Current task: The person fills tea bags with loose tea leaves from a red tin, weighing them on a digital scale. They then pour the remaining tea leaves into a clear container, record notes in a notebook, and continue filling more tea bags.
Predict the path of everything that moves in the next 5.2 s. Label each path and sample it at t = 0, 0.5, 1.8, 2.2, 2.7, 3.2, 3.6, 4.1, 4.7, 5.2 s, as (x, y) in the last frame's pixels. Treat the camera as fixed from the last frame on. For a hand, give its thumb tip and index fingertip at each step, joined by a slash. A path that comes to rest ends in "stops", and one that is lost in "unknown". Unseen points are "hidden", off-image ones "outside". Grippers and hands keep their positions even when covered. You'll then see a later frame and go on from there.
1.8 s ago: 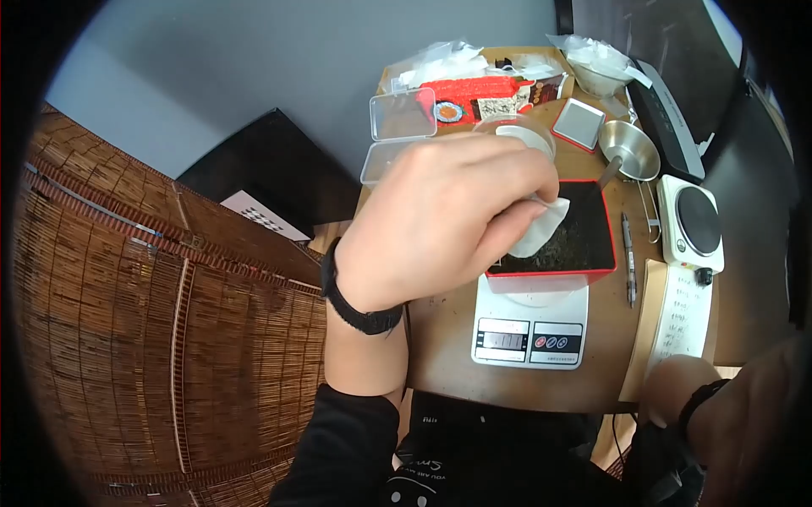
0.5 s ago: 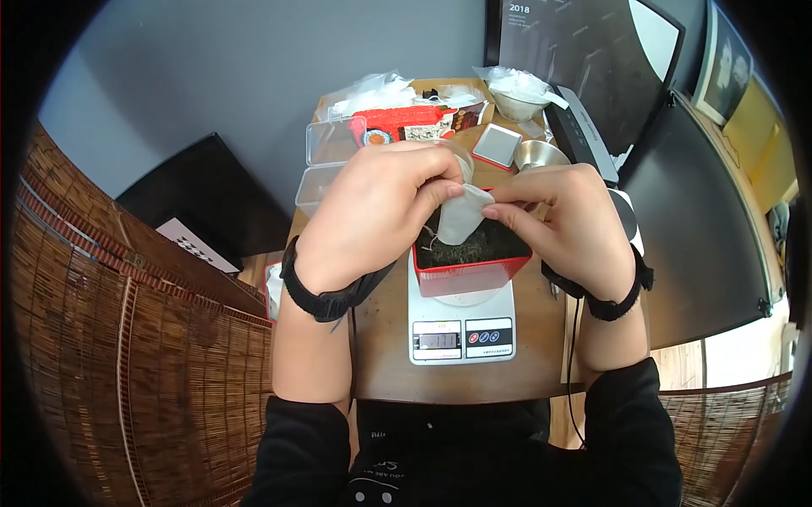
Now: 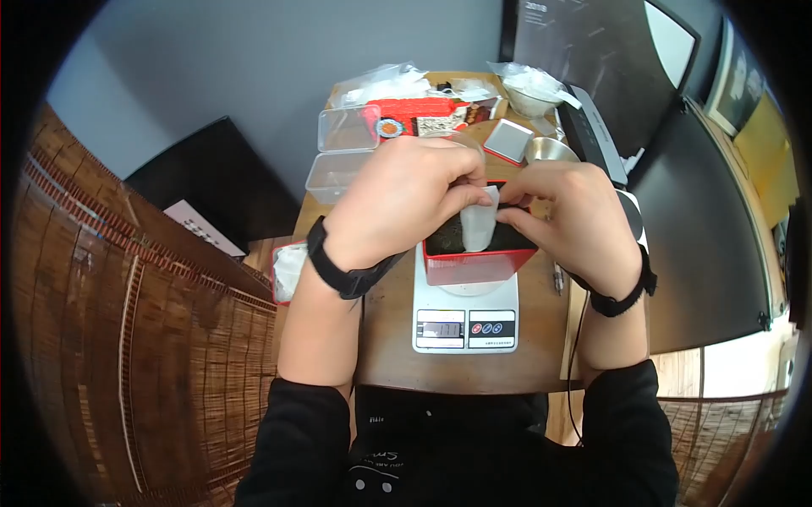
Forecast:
white tea bag: (478, 219) (368, 161) (296, 271) stops
red tea tin: (477, 253) (477, 253) (477, 253) (476, 224) (467, 202) (419, 180) (407, 203) (423, 224) (424, 243) (420, 232)
metal spoon: (530, 176) (530, 176) (530, 176) (530, 176) (511, 155) (471, 201) (441, 233) (430, 198) (430, 212) (446, 240)
left hand: (470, 195)/(470, 186) (338, 163)/(334, 155) (436, 290)/(391, 203) (455, 242)/(439, 161) (447, 248)/(415, 159) (366, 215)/(391, 162) (325, 205)/(383, 159) (341, 188)/(402, 165) (345, 192)/(415, 176) (336, 188)/(403, 161)
right hand: (509, 220)/(511, 199) (563, 247)/(561, 211) (504, 304)/(534, 233) (550, 243)/(540, 214) (497, 140)/(497, 154) (482, 189)/(480, 196) (463, 242)/(453, 232) (473, 239)/(460, 212) (457, 235)/(449, 212) (495, 270)/(485, 251)

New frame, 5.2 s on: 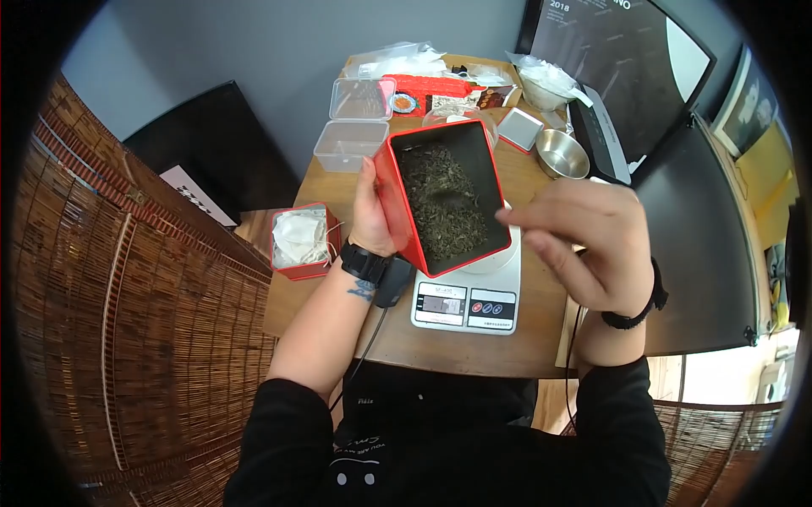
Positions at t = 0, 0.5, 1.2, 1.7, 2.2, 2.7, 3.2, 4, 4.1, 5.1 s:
red tea tin: (441, 199) (445, 205) (448, 212) (445, 217) (446, 215) (444, 225) (444, 229) (438, 228) (438, 227) (438, 208)
metal spoon: (472, 207) (466, 175) (458, 197) (452, 183) (465, 208) (445, 214) (446, 223) (422, 212) (428, 212) (469, 183)
left hand: (353, 150)/(422, 132) (363, 150)/(430, 136) (359, 155)/(436, 150) (374, 158)/(435, 152) (364, 158)/(436, 149) (359, 156)/(439, 147) (363, 161)/(444, 148) (366, 160)/(440, 146) (373, 160)/(439, 145) (358, 153)/(427, 147)
right hand: (523, 239)/(515, 218) (491, 205)/(490, 187) (494, 216)/(493, 203) (475, 196)/(471, 185) (506, 238)/(500, 216) (485, 262)/(472, 230) (483, 264)/(470, 235) (458, 257)/(444, 223) (467, 258)/(450, 226) (507, 219)/(496, 191)

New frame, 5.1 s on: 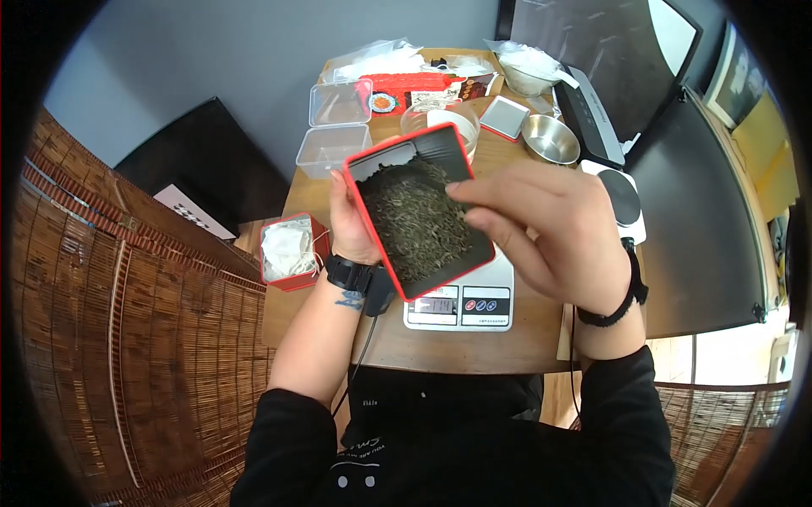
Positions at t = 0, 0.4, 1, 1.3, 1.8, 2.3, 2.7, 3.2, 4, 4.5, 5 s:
red tea tin: (417, 209) (382, 176) (369, 158) (383, 162) (358, 150) (342, 151) (342, 151) (338, 151) (286, 72) (305, 112) (310, 108)
metal spoon: (434, 184) (417, 173) (461, 129) (433, 151) (329, 190) stops
clear round plastic container: (443, 117) (443, 117) (443, 117) (443, 117) (443, 142) (461, 216) (464, 212) (475, 224) stops
left hand: (332, 161)/(404, 146) (342, 156)/(389, 136) (296, 163)/(351, 127) (311, 161)/(370, 131) (291, 166)/(332, 132) (289, 166)/(335, 130) (287, 166)/(336, 130) (290, 162)/(337, 125) (213, 71)/(276, 11) (263, 38)/(242, 24) (249, 53)/(253, 30)
right hand: (478, 218)/(463, 190) (474, 201)/(452, 177) (515, 114)/(484, 117) (456, 152)/(460, 119) (462, 155)/(464, 146) (502, 243)/(511, 242) (501, 239)/(509, 232) (517, 202)/(496, 145) (569, 234)/(572, 132) (564, 219)/(560, 152) (523, 342)/(508, 300)

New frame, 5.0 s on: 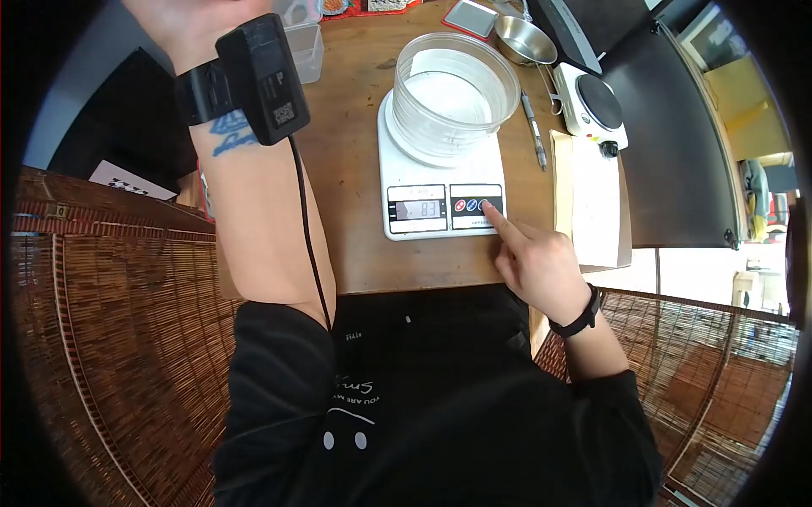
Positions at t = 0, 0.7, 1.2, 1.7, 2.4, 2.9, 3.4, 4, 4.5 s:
metal spoon: (251, 70) (251, 70) (251, 70) (251, 70) (251, 70) (251, 70) (251, 70) outside outside
white digital kitchen scale: (441, 172) (441, 172) (451, 190) stops
right hand: (508, 250)/(488, 201) (487, 232)/(488, 178) (505, 255)/(500, 211) (430, 294)/(414, 263) (423, 331)/(407, 270) (473, 311)/(486, 300) (547, 41)/outside (522, 52)/(515, 27) (525, 40)/(522, 10)

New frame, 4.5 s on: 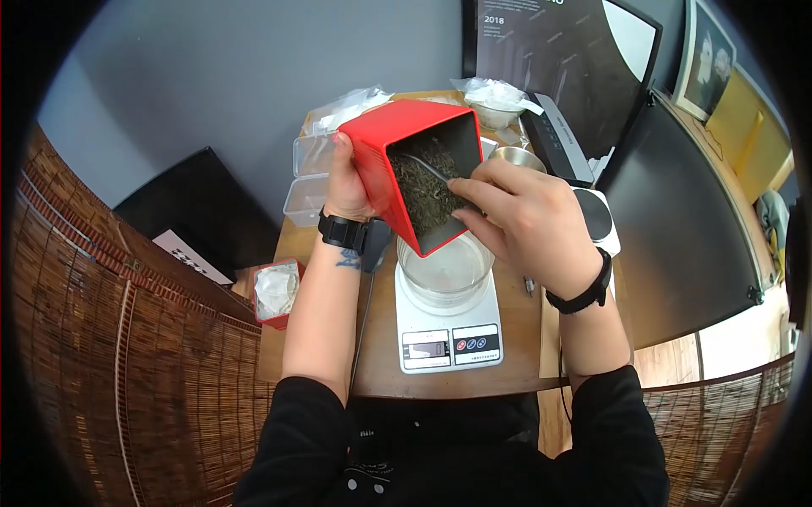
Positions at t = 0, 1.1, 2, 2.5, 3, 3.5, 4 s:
metal spoon: (431, 171) (450, 192) (458, 180) (462, 193) (466, 206) (456, 221) hidden
left hand: (330, 132)/(392, 110) (331, 151)/(377, 111) (337, 168)/(382, 106) (340, 172)/(386, 106) (338, 175)/(382, 105) stops
right hand: (471, 210)/(462, 190) (494, 209)/(495, 199) (489, 222)/(475, 190) (481, 226)/(471, 206) (504, 250)/(490, 229) (490, 256)/(482, 237) (450, 222)/(444, 212)

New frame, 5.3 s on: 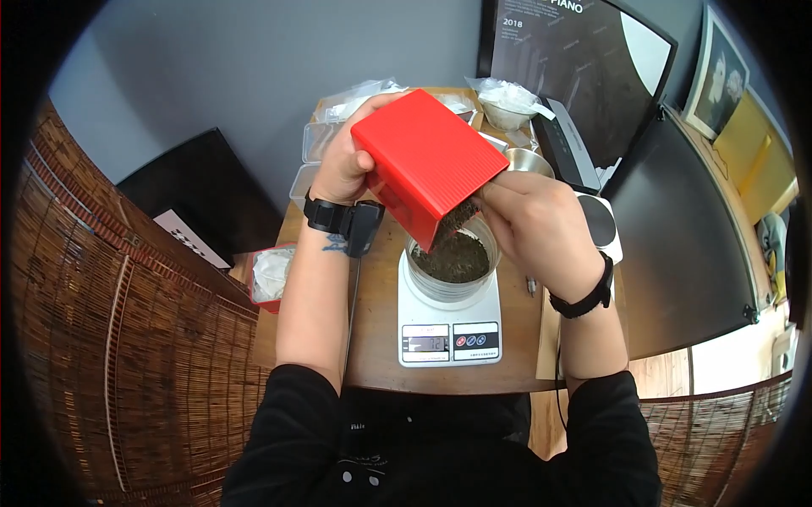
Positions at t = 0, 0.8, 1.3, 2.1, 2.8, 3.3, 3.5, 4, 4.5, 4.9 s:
red tea tin: (428, 162) (424, 163) (420, 162) (421, 164) (417, 164) (416, 164) stops
left hand: (363, 163)/(407, 95) (359, 164)/(404, 92) (351, 167)/(398, 90) (357, 168)/(398, 90) (350, 166)/(394, 89) (346, 170)/(396, 93) (347, 169)/(395, 92) (351, 171)/(391, 92) (349, 174)/(393, 91) (343, 172)/(388, 91)
right hand: (487, 206)/(482, 196) (503, 259)/(497, 240) (498, 224)/(491, 208) (511, 256)/(504, 240) (506, 261)/(501, 245) (450, 230)/(448, 220) (470, 237)/(459, 219) (499, 266)/(490, 251) (474, 222)/(469, 208) (456, 242)/(445, 226)

